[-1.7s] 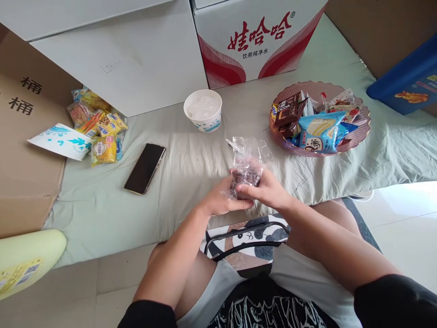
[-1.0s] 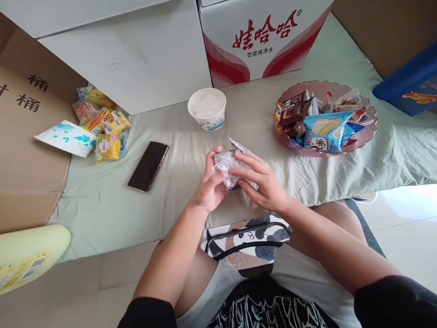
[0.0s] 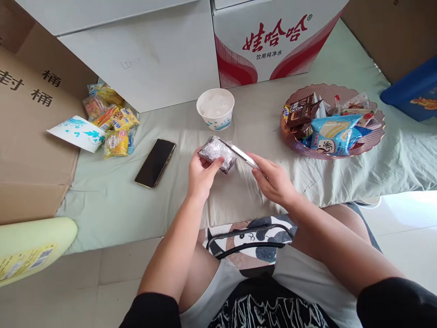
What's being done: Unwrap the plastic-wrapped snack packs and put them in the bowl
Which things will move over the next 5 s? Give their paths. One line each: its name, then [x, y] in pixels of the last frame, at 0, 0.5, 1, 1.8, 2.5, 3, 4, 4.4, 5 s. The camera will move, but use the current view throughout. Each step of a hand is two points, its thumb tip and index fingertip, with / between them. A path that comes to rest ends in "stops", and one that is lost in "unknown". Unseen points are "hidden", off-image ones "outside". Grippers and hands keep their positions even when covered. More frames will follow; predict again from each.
brown snack packs: [218, 154] [194, 147] [232, 170] [241, 175] [233, 174] [239, 171] [419, 55] [331, 91] [314, 107]
clear plastic wrap: [218, 152] [194, 145] [232, 170] [241, 174] [239, 184] [232, 187] [243, 176] [213, 153] [204, 151]
white utility knife: [242, 156] [256, 153] stops
left hand: [226, 156]/[212, 149] [197, 147]/[181, 138] [229, 162]/[218, 151] [221, 173]/[222, 177] [227, 182]/[222, 167] [216, 175]/[219, 166] [211, 168]/[209, 164] [211, 168]/[209, 165] [213, 174]/[212, 170]
right hand: [253, 168]/[243, 156] [263, 164]/[253, 153] [262, 172]/[252, 153] [262, 175]/[254, 176] [244, 183]/[233, 169] [246, 181]/[236, 162] [375, 70]/[433, 14] [318, 89]/[346, 91] [307, 89]/[314, 96]

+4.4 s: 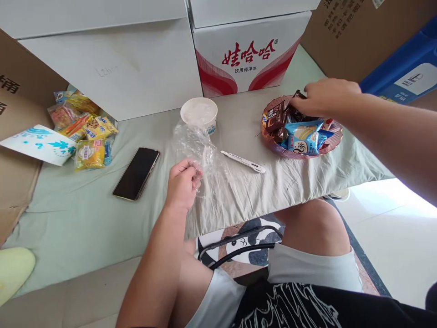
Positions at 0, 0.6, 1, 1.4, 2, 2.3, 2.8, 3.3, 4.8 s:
brown snack packs: [299, 102] [287, 115] stops
clear plastic wrap: [199, 159] [190, 158] [232, 167] [241, 172] [226, 178] [227, 174] [231, 167] [227, 159] [229, 182]
left hand: [198, 174]/[196, 171] [200, 180]/[200, 176] [208, 193]/[210, 190] [202, 190]/[217, 193] [214, 169]/[212, 170] [209, 173]/[205, 173] [181, 166]/[176, 167] [174, 153]/[178, 169] [225, 175]/[224, 167]
right hand: [288, 100]/[310, 102] [279, 100]/[285, 105] [227, 166]/[236, 171] [245, 161]/[246, 161] [236, 178]/[235, 159] [247, 162]/[242, 164] [271, 162]/[275, 170] [276, 150]/[271, 166] [235, 176]/[230, 177]

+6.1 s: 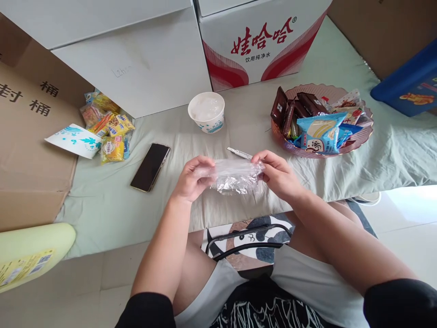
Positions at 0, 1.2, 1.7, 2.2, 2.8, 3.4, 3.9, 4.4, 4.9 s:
brown snack packs: [302, 106] [302, 106] [302, 106] [302, 106] [302, 106] [302, 106] [339, 59] [327, 33] hidden
clear plastic wrap: [234, 176] [241, 170] [184, 118] hidden hidden hidden hidden hidden hidden
white paper bowl with blue pattern: [207, 111] [207, 111] [207, 111] [207, 106] [280, 76] [351, 41] [352, 25] [352, 25] hidden
pink scalloped bowl of snacks: [322, 122] [322, 122] [322, 122] [322, 122] [322, 122] [367, 122] [351, 75] [342, 43] [334, 34]
left hand: [213, 168]/[210, 166] [239, 174]/[233, 174] [185, 125]/[186, 126] [212, 124]/[208, 122] [267, 95]/[268, 90] [307, 59]/[316, 51] [265, 103]/[267, 99] stops
right hand: [254, 165]/[252, 165] [243, 170]/[251, 158] [249, 163]/[249, 160] [301, 157]/[295, 160] [334, 150]/[331, 157] [366, 149]/[360, 155] [342, 104]/[338, 103] [336, 64]/[346, 56] [305, 82]/[316, 59]

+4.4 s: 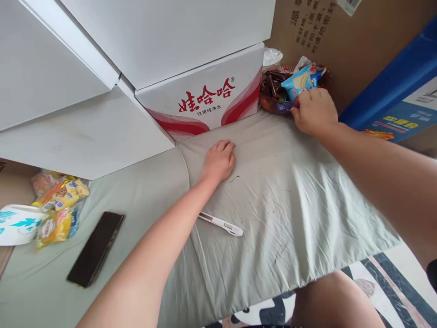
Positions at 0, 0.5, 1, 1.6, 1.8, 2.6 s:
pink scalloped bowl of snacks: [292, 89] [282, 82] stops
white paper bowl with blue pattern: [19, 224] [19, 224] [19, 224] [19, 224] [19, 224] [106, 184]
left hand: [229, 154]/[234, 145] [229, 154]/[234, 147] [250, 211]/[256, 211] [46, 313]/[80, 319] [27, 312]/[58, 321] [33, 295]/[48, 310]
right hand: [291, 109]/[300, 100] [267, 125]/[273, 104] [306, 231]/[286, 199] [162, 231]/[175, 218] [42, 258]/[54, 240] [109, 188]/[112, 185]

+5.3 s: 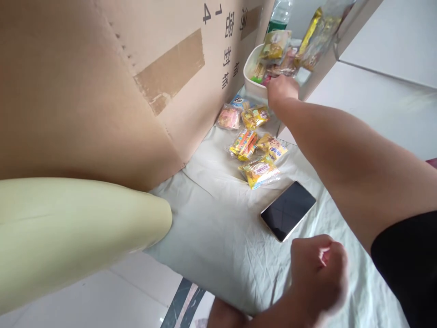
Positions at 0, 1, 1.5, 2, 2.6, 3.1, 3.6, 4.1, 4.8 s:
white square bowl: [266, 73] outside outside outside outside outside outside outside outside
wrapped green snack pack: [262, 72] [379, 233] outside outside stops
left hand: [344, 241]/[330, 272] [394, 303]/[380, 317] outside outside [424, 275]/[414, 296] [422, 276]/[411, 294] [425, 277]/[407, 293] [429, 277]/[410, 294] outside/[424, 246]
right hand: [273, 92]/[272, 95] outside outside outside outside outside outside outside outside

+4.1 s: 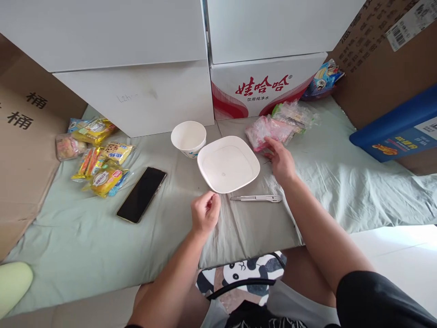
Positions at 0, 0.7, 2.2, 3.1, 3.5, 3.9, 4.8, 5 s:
white utility knife: [256, 198] hidden [241, 205] [251, 196] stops
white square bowl: [229, 164] [229, 164] [229, 164] [229, 164] [238, 149] [241, 147] stops
wrapped pink and white snack pack: [259, 135] [207, 206] [212, 199] [212, 201] [213, 201] [217, 211] stops
left hand: [216, 194]/[212, 211] [206, 202]/[204, 178] [217, 199]/[206, 180] [213, 198]/[203, 181] [211, 198]/[201, 183] [214, 209]/[211, 192] [213, 218]/[207, 207] [204, 212]/[204, 214]
right hand: [274, 145]/[260, 137] [248, 209]/[235, 204] [241, 207]/[241, 205] [259, 181]/[256, 171] [253, 166]/[249, 159] [237, 209]/[223, 197] [243, 199]/[235, 200] [242, 202]/[238, 200]

